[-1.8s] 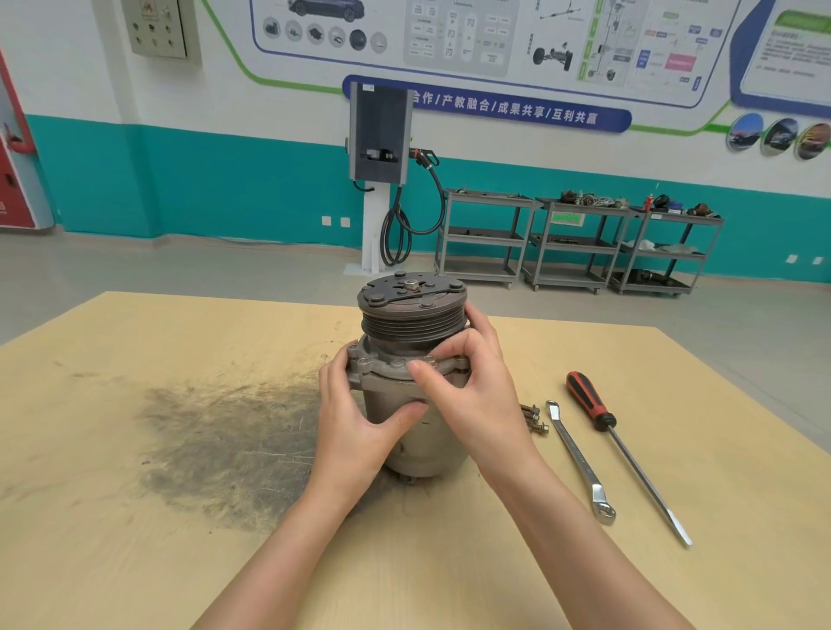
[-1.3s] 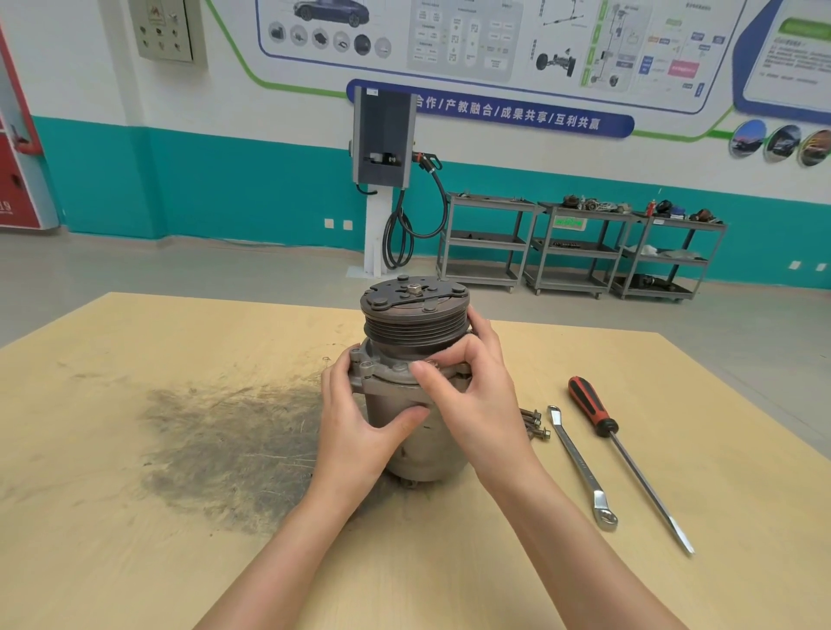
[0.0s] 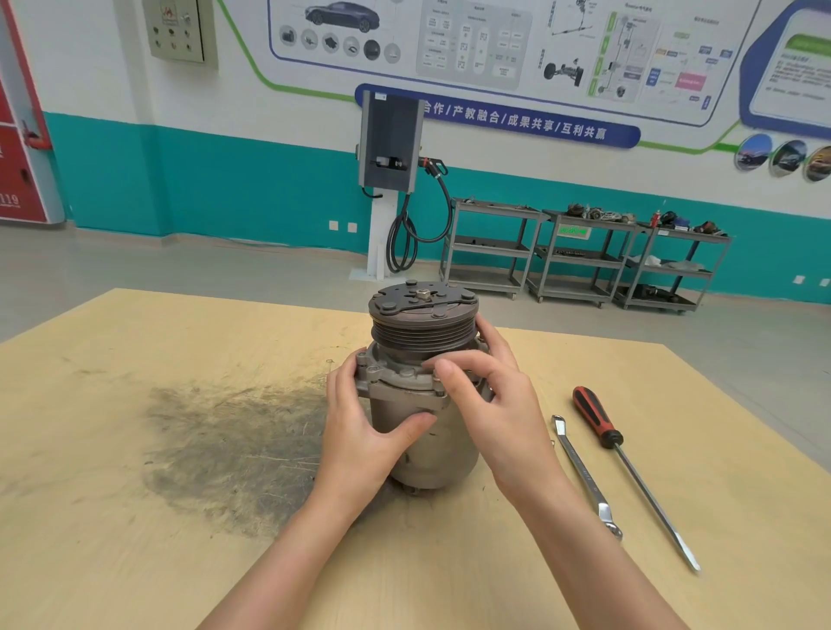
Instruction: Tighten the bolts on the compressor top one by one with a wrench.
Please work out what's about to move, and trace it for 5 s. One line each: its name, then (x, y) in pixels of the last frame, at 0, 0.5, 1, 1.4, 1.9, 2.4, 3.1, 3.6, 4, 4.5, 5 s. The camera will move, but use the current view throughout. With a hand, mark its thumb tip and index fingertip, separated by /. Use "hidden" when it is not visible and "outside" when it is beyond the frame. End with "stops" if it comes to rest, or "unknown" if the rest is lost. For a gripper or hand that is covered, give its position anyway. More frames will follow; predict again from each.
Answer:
silver open-end wrench: hidden hidden hidden hidden hidden hidden (549, 493) (549, 493) (549, 493) (548, 479) (546, 295)
right hand: (431, 364)/(424, 369) (430, 372)/(423, 376) (426, 368)/(432, 368) (415, 375)/(441, 382) (419, 374)/(444, 378) (422, 371)/(437, 380) (418, 370)/(437, 377) (422, 370)/(425, 372) (528, 443)/(528, 440) (528, 473)/(548, 475) (539, 296)/(535, 301)

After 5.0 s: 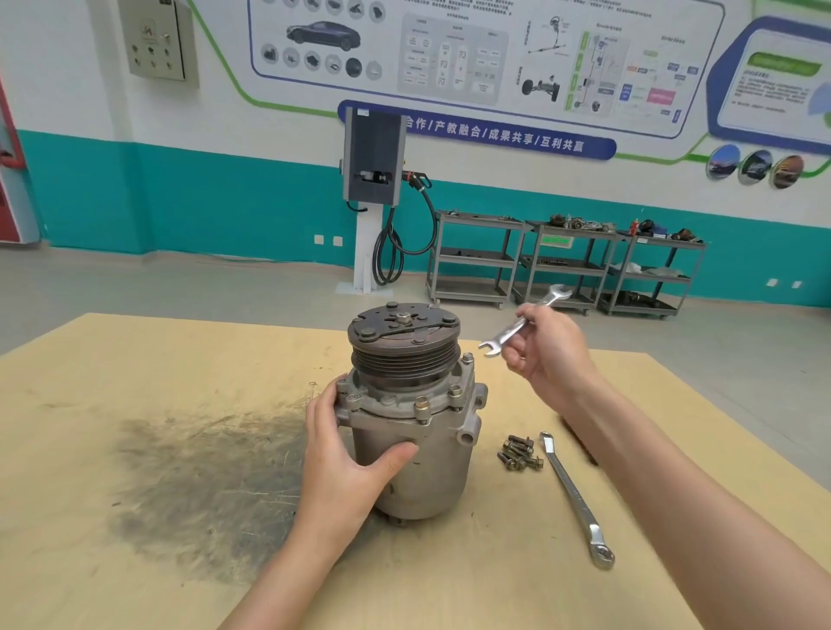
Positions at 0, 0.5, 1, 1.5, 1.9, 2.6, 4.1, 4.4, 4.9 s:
silver open-end wrench: (526, 321) (494, 331) (477, 330) (473, 331) (473, 327) (487, 330) (541, 370) (502, 384) (521, 329)
right hand: (522, 315)/(518, 320) (492, 325)/(490, 328) (475, 319)/(474, 326) (461, 319)/(462, 328) (461, 316)/(462, 326) (480, 325)/(481, 328) (523, 348)/(528, 355) (484, 364)/(483, 362) (530, 308)/(499, 330)

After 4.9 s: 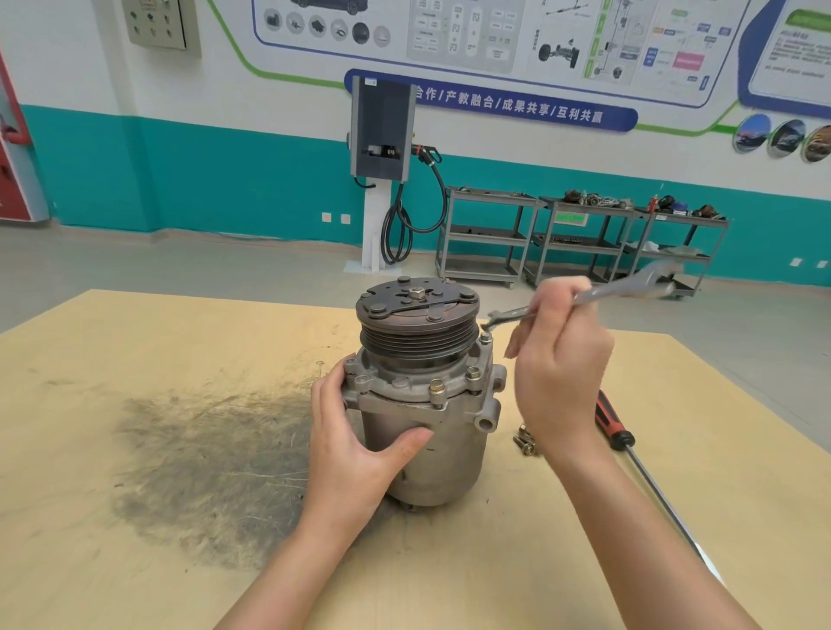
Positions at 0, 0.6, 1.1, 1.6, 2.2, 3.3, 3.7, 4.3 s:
silver open-end wrench: (571, 300) (533, 313) (532, 309) (569, 350) (593, 293) (512, 303) (517, 306) (538, 314)
right hand: (561, 281)/(523, 307) (544, 287)/(517, 306) (540, 284)/(513, 306) (530, 329)/(528, 339) (579, 282)/(550, 300) (506, 289)/(501, 305) (509, 292)/(505, 308) (535, 304)/(513, 318)

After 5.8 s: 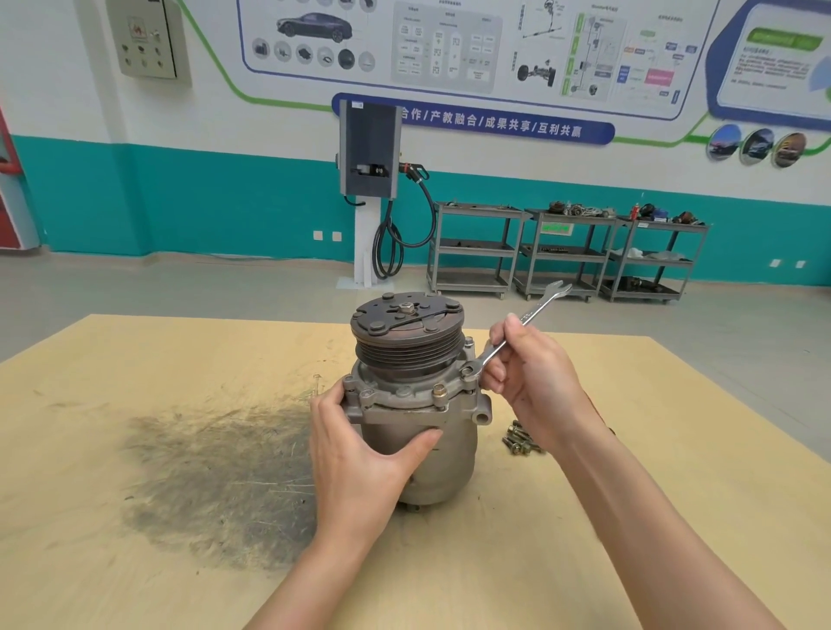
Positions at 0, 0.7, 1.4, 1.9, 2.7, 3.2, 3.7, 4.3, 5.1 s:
silver open-end wrench: (518, 329) (597, 368) (523, 336) (553, 339) (516, 334) (515, 338) (573, 370) (567, 387) (530, 342)
right hand: (505, 314)/(490, 342) (567, 334)/(530, 362) (511, 312)/(496, 346) (527, 319)/(494, 359) (509, 312)/(486, 346) (508, 316)/(486, 348) (534, 349)/(508, 370) (522, 354)/(490, 364) (515, 326)/(493, 352)

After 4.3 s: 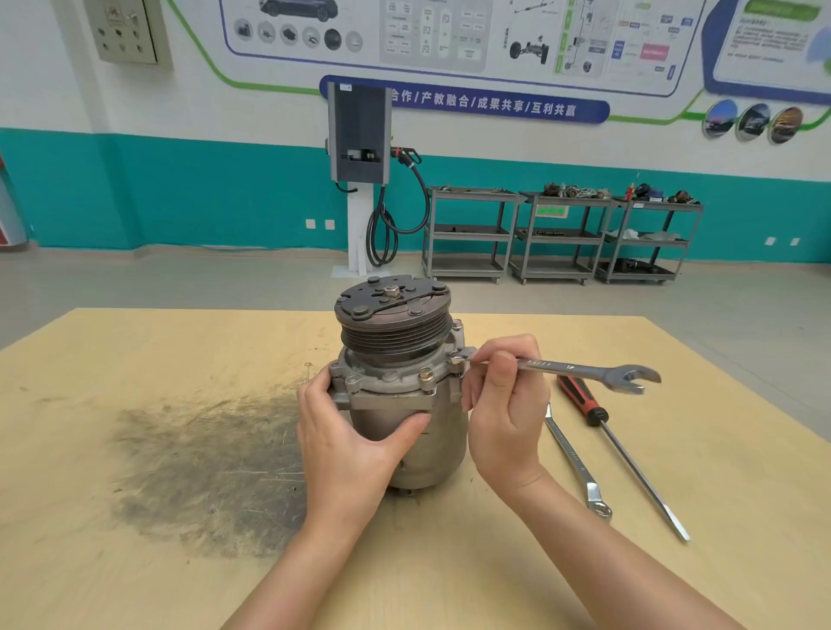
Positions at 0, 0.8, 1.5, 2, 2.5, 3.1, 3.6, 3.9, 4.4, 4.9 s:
silver open-end wrench: (552, 366) (517, 323) (513, 321) (510, 317) (489, 324) (522, 326) (553, 353) (556, 361) (489, 421) (511, 420)
right hand: (505, 334)/(474, 346) (502, 307)/(480, 335) (498, 306)/(476, 336) (495, 303)/(472, 335) (481, 309)/(472, 333) (508, 309)/(485, 339) (509, 335)/(485, 354) (509, 341)/(485, 358) (456, 370)/(448, 371) (481, 349)/(461, 356)

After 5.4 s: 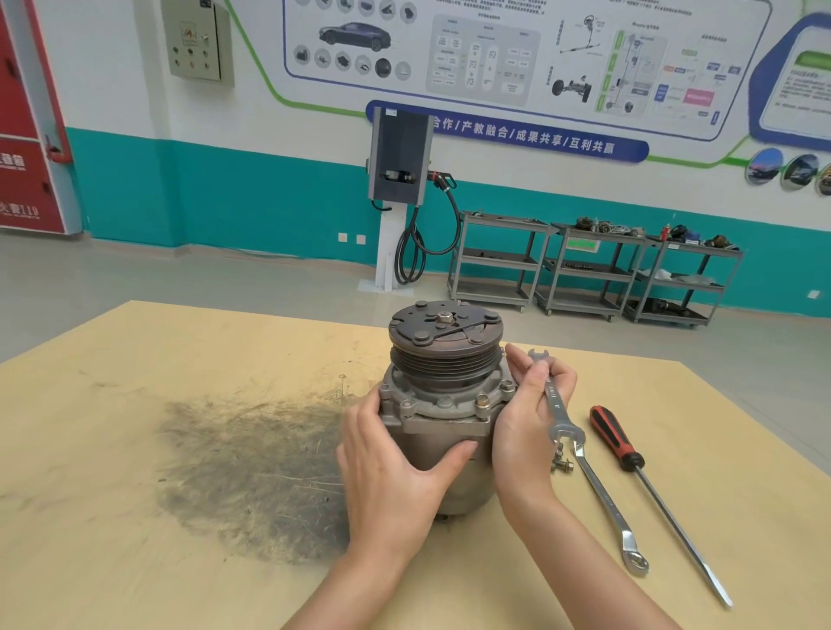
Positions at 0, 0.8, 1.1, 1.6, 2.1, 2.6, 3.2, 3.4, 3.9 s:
gray metal compressor with pulley: (447, 409) (464, 412) stops
silver open-end wrench: (554, 403) (541, 352) (611, 362) (580, 359) (581, 357) (625, 396) (672, 368) (605, 360) (625, 372)
brass-colored hex bolt: (483, 405) (483, 405) (483, 405) (542, 378) stops
left hand: (474, 445)/(388, 381) (493, 474)/(402, 366) (511, 486)/(411, 364) (498, 478)/(414, 370) (498, 478)/(416, 371) stops
right hand: (540, 361)/(528, 357) (506, 343)/(487, 344) (598, 339)/(552, 324) (579, 333)/(558, 358) (583, 330)/(562, 354) (608, 370)/(570, 385) (649, 341)/(596, 363) (603, 339)/(569, 364) (603, 348)/(563, 373)

